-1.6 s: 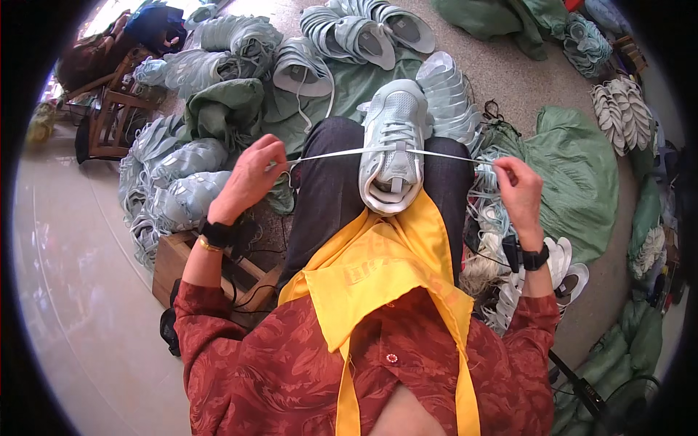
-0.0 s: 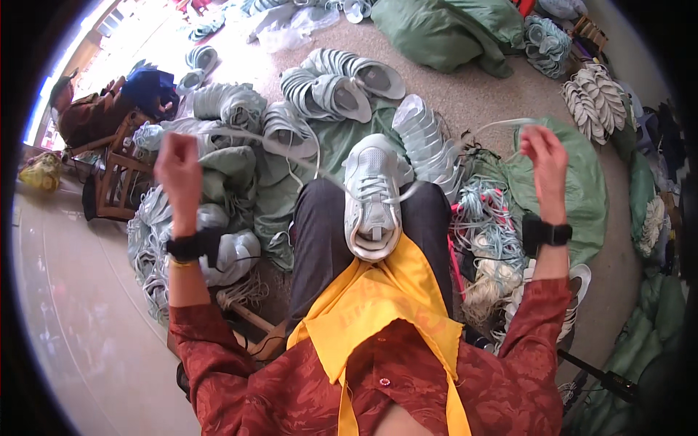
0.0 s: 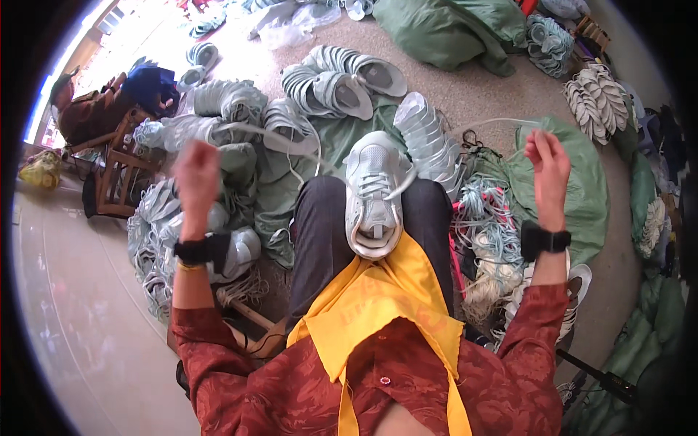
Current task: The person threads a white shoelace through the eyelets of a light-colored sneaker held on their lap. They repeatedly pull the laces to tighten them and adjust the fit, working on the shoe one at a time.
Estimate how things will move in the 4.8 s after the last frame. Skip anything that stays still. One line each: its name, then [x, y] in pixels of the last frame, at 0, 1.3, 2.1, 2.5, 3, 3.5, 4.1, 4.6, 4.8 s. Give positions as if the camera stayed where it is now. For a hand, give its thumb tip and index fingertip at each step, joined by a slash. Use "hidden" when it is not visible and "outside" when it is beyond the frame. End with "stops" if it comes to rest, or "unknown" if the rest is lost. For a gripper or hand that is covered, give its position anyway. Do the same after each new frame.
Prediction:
pale blue sneaker upper: [374, 194] [374, 194] [374, 194] [374, 196] [375, 194] [376, 194] [376, 190] [372, 176] [374, 175]
white shoelace: [376, 194] [374, 188] [373, 189] [373, 188] [374, 187] [374, 188] [372, 186] [370, 180] [371, 179]
left hand: [214, 150]/[212, 154] [346, 203]/[340, 207] [347, 196]/[343, 201] [351, 199]/[343, 201] [354, 200]/[347, 200] [357, 198]/[347, 198] [364, 211]/[356, 202] [358, 209]/[353, 201] [356, 207]/[352, 201]
right hand: [523, 135]/[518, 134] [405, 199]/[408, 198] [402, 199]/[406, 198] [406, 206]/[411, 206] [398, 210]/[404, 199] [405, 211]/[401, 202] [398, 200]/[397, 197] [363, 204]/[366, 200] [362, 202]/[366, 199]

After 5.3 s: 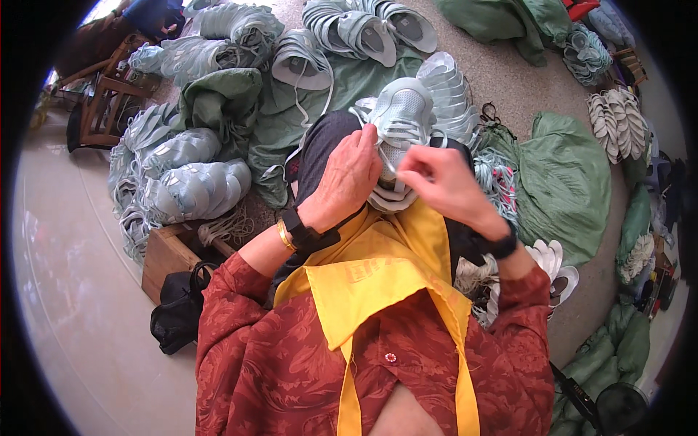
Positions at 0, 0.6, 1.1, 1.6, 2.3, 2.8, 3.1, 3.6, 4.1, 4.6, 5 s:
white shoelace: [400, 132] [419, 134] [420, 144] [410, 152] [400, 148] [398, 145] [399, 146] stops
left hand: [375, 152]/[373, 145] [394, 149]/[389, 145] [412, 159]/[416, 152] [365, 134]/[358, 147] [367, 131]/[361, 120] [367, 130]/[363, 131] [376, 133]/[363, 149] [368, 142]/[362, 139] [362, 136]/[354, 129] [353, 164]/[348, 149] [330, 154]/[325, 151]
right hand: [406, 172]/[410, 171] [448, 133]/[445, 136] [442, 139]/[435, 143] [495, 176]/[489, 184] [461, 177]/[461, 166] [441, 154]/[439, 142] [445, 149]/[440, 141] [447, 180]/[443, 175] [451, 181]/[455, 181] [462, 180]/[464, 175] [485, 182]/[484, 173]

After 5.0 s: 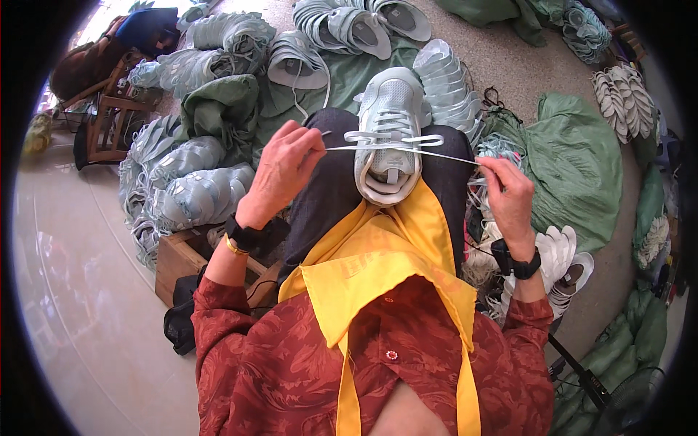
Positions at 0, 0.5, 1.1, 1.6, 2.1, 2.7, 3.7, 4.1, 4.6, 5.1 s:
left hand: [322, 152]/[315, 149] [265, 161]/[261, 158] [259, 137]/[255, 134] [359, 143]/[353, 145] stops
right hand: [485, 168]/[483, 159] [509, 186]/[505, 179] [495, 183]/[499, 183] [465, 165]/[460, 165] [472, 155]/[470, 150] [447, 152]/[447, 151] [432, 148]/[432, 146] [428, 152]/[432, 151] [422, 158]/[428, 154] [429, 161]/[434, 160]

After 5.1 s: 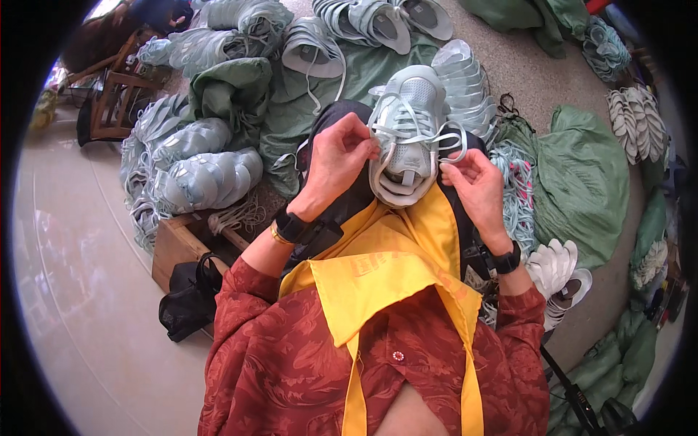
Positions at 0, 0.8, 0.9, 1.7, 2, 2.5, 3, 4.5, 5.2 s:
pale blue sneaker upper: [407, 135] [408, 135] [408, 135] [409, 133] [409, 130] [409, 127] [411, 135] [408, 132] [383, 122]
white shoelace: [409, 134] [410, 134] [410, 134] [411, 135] [411, 133] [410, 132] [414, 137] [411, 138] [352, 102]
left hand: [372, 141]/[369, 140] [380, 145]/[372, 143] [379, 145]/[371, 143] [388, 159]/[381, 145] [382, 155]/[377, 146] [382, 150]/[377, 144] [388, 151]/[380, 144] [394, 196]/[387, 186] [366, 165]/[360, 137]
right hand: [444, 164]/[450, 164] [441, 163]/[446, 156] [442, 163]/[446, 155] [429, 168]/[429, 164] [403, 176]/[406, 167] [403, 161]/[407, 161] [422, 218]/[426, 215] [436, 161]/[444, 163] [414, 191]/[410, 181]

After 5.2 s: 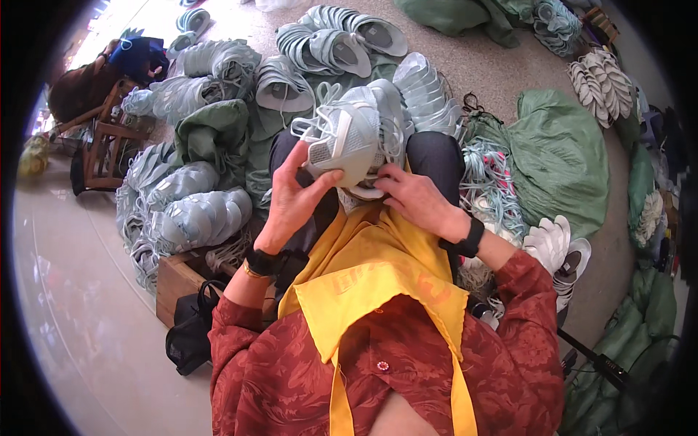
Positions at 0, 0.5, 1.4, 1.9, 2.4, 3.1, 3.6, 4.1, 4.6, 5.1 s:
pale blue sneaker upper: [349, 135] [365, 142] [384, 67] [404, 42] [364, 115] [364, 112] [379, 113] stops
white shoelace: [320, 123] [349, 144] [352, 56] [380, 45] hidden hidden hidden hidden hidden hidden
stack of pale blue sneaker uppers: hidden hidden [369, 158] [369, 158] [369, 158] [369, 158] [369, 158] [374, 142] [376, 139] [372, 137]
left hand: [339, 175]/[330, 151] [353, 196]/[349, 168] [369, 111]/[355, 81] [324, 111]/[313, 101] [311, 134]/[301, 126] [311, 134]/[302, 128] [339, 142]/[329, 131] [362, 143]/[344, 131] [362, 132]/[343, 129] [361, 169]/[351, 147]
right hand: [390, 195]/[385, 186] [397, 173]/[395, 164] [414, 72]/[397, 64] [402, 61]/[402, 57] [388, 125]/[380, 122] [377, 125]/[371, 115] [409, 95]/[403, 89] [388, 163]/[400, 141] [388, 172]/[395, 124] [402, 178]/[397, 123]

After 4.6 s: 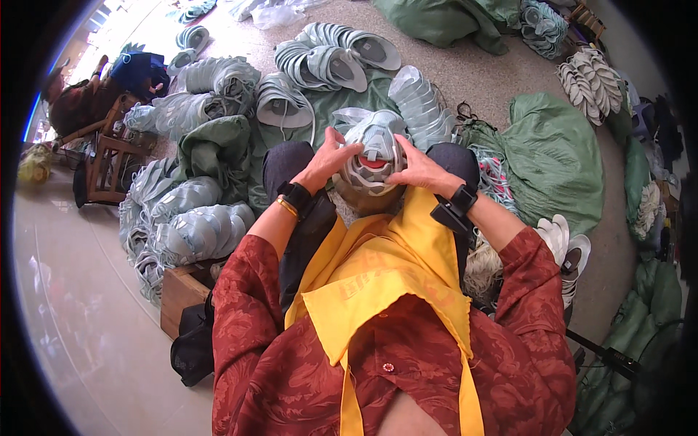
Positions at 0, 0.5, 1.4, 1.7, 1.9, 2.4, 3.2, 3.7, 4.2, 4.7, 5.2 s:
white shoelace: hidden hidden hidden hidden hidden [476, 193] [419, 173] [427, 188] [438, 178] [420, 186] [387, 168]
left hand: [359, 144]/[341, 142] [361, 179]/[350, 158] [349, 189]/[351, 165] [349, 192]/[352, 168] [346, 196]/[349, 175] [348, 192]/[350, 168] [412, 181]/[412, 171] [402, 187]/[392, 199] [361, 171]/[366, 182] [393, 189]/[386, 191] [371, 172]/[361, 162]
right hand: [386, 181]/[391, 135] [399, 186]/[392, 133] [446, 178]/[447, 166] [468, 187]/[472, 181] [464, 185]/[471, 181] [483, 176]/[482, 178] [420, 189]/[421, 184] [467, 183]/[467, 183] [524, 179]/[524, 182] [456, 171]/[451, 164] [394, 168]/[396, 163]

